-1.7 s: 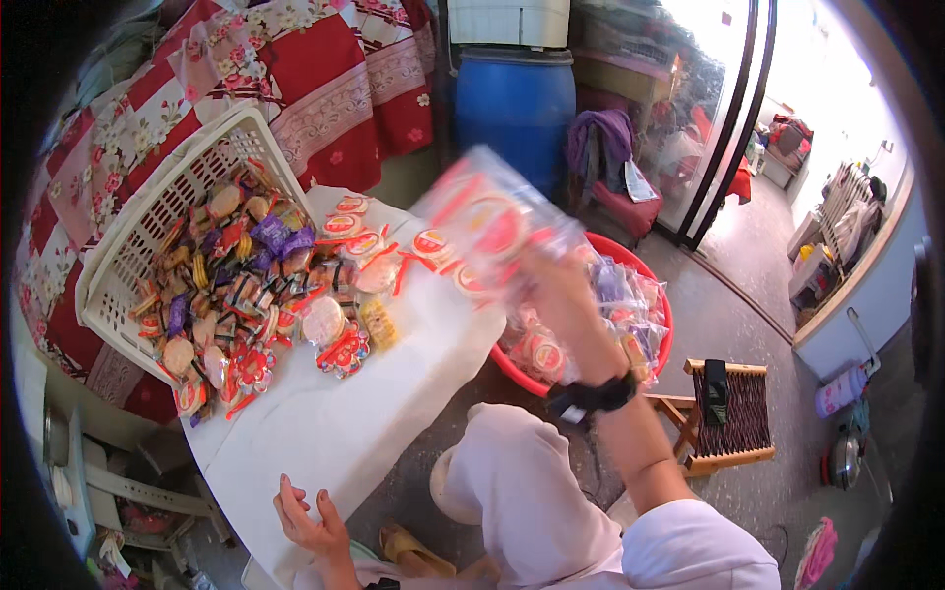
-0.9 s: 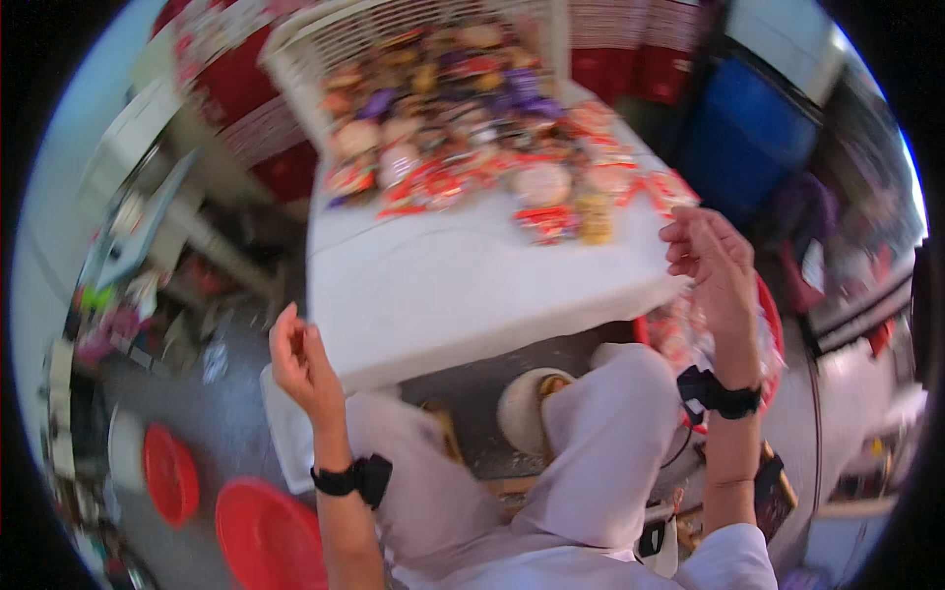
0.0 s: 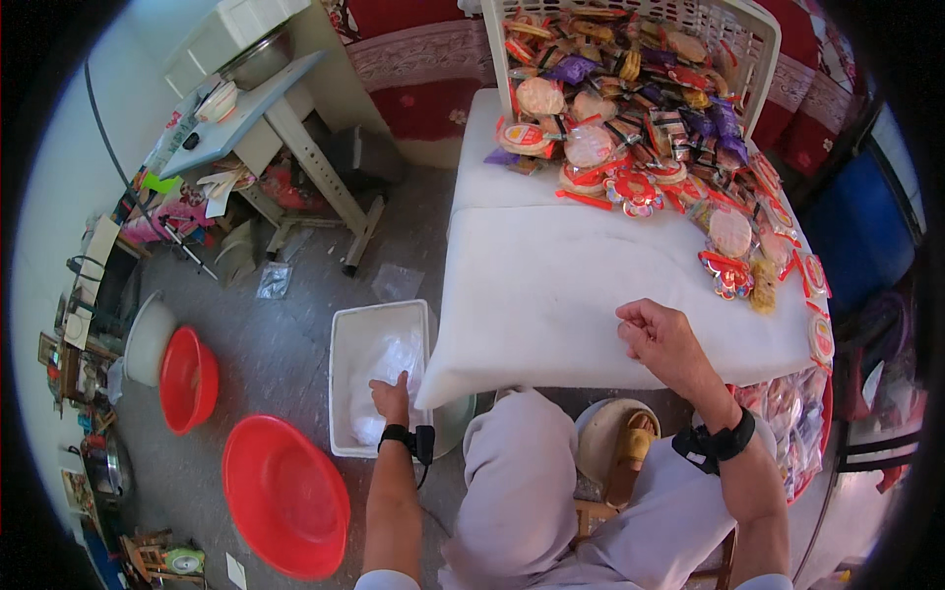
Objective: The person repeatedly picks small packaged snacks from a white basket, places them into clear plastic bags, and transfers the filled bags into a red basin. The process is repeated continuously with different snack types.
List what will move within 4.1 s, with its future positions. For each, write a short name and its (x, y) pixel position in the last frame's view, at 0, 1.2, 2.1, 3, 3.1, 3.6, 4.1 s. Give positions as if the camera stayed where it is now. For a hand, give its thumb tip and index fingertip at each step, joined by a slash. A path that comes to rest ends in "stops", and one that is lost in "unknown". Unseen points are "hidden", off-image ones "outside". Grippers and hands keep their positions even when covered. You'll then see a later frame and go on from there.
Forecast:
clear plastic bag: (393, 369) (558, 289) (544, 280) (531, 285) (531, 284) (542, 283) (543, 280)
left hand: (405, 377)/(380, 384) (572, 343)/(566, 316) (598, 326)/(582, 326) (580, 320)/(569, 324) (577, 323)/(569, 327) (586, 321)/(576, 326) (588, 323)/(578, 319)
right hand: (622, 328)/(621, 322) (612, 294)/(600, 315) (593, 280)/(597, 308) (589, 302)/(590, 317) (586, 307)/(586, 315) (599, 310)/(591, 319) (596, 312)/(590, 318)

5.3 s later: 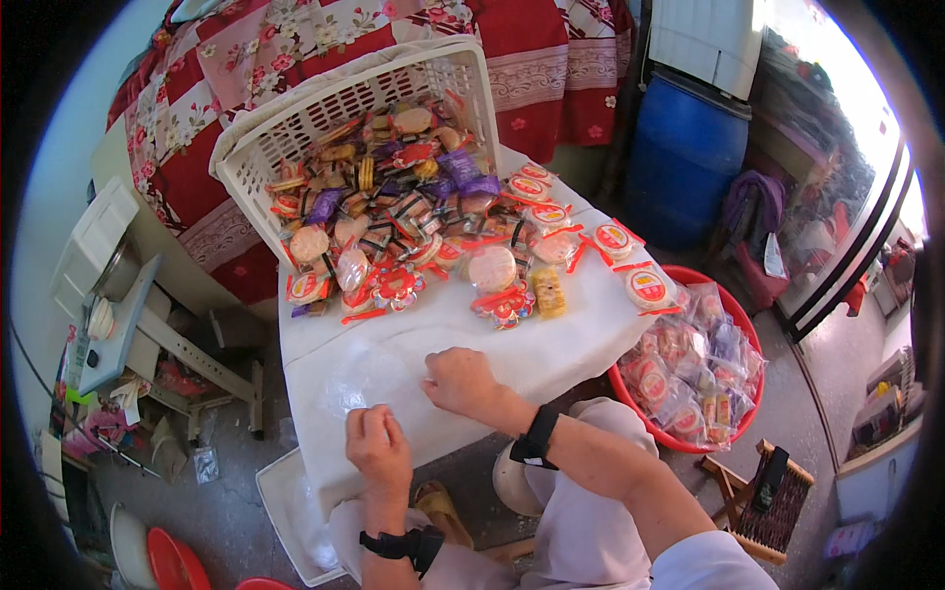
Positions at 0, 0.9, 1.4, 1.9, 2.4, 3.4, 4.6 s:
clear plastic bag: (362, 378) (376, 383) (358, 385) (348, 391) (354, 387) (355, 375) (357, 383)
round rice cracker packet with red ends: (492, 267) (491, 265) (424, 379) (426, 393) (428, 408) (412, 388) (344, 381)
left hand: (383, 416)/(383, 409) (415, 413)/(415, 410) (401, 407)/(401, 407) (392, 399)/(393, 399) (383, 400)/(384, 396) (384, 408)/(381, 393) (397, 412)/(396, 398)
right hand: (422, 386)/(439, 376) (492, 278)/(519, 232) (445, 368)/(455, 378) (441, 390)/(442, 371) (443, 431)/(424, 416) (431, 376)/(440, 383) (400, 353)/(386, 391)

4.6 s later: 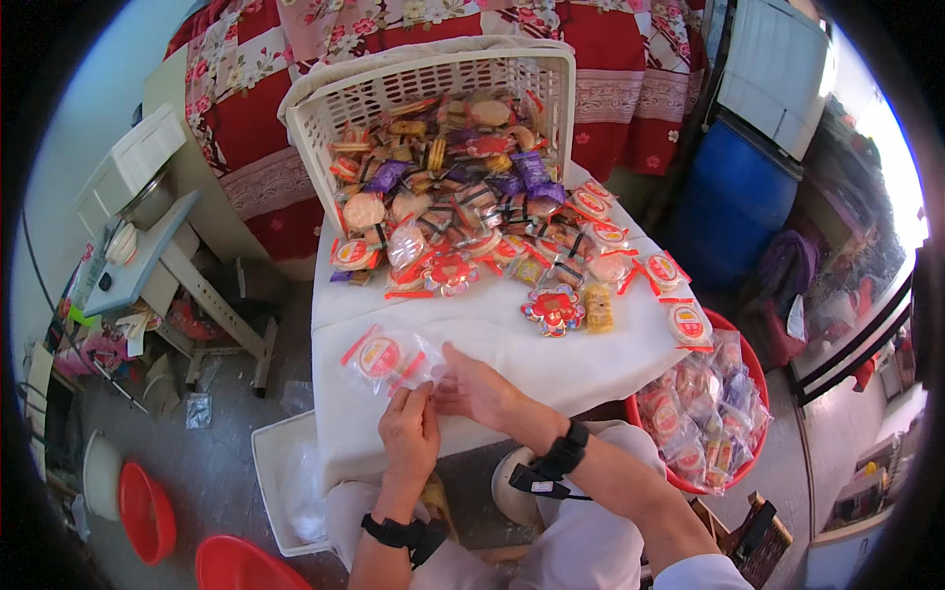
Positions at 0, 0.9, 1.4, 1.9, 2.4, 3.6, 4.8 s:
round rice cracker packet with red ends: (405, 245) (405, 245) (405, 245) (405, 245) (413, 248) (504, 360) (449, 403)
left hand: (428, 398)/(431, 384) (446, 411)/(445, 401) (443, 411)/(442, 402) (448, 409)/(446, 398) (450, 410)/(447, 399) (437, 398)/(437, 395) (433, 403)/(428, 384)
right hand: (446, 339)/(418, 375) (466, 268)/(463, 276) (505, 269)/(506, 279) (500, 264)/(497, 269) (430, 245)/(435, 255) (524, 364)/(532, 375) (469, 383)/(472, 400)

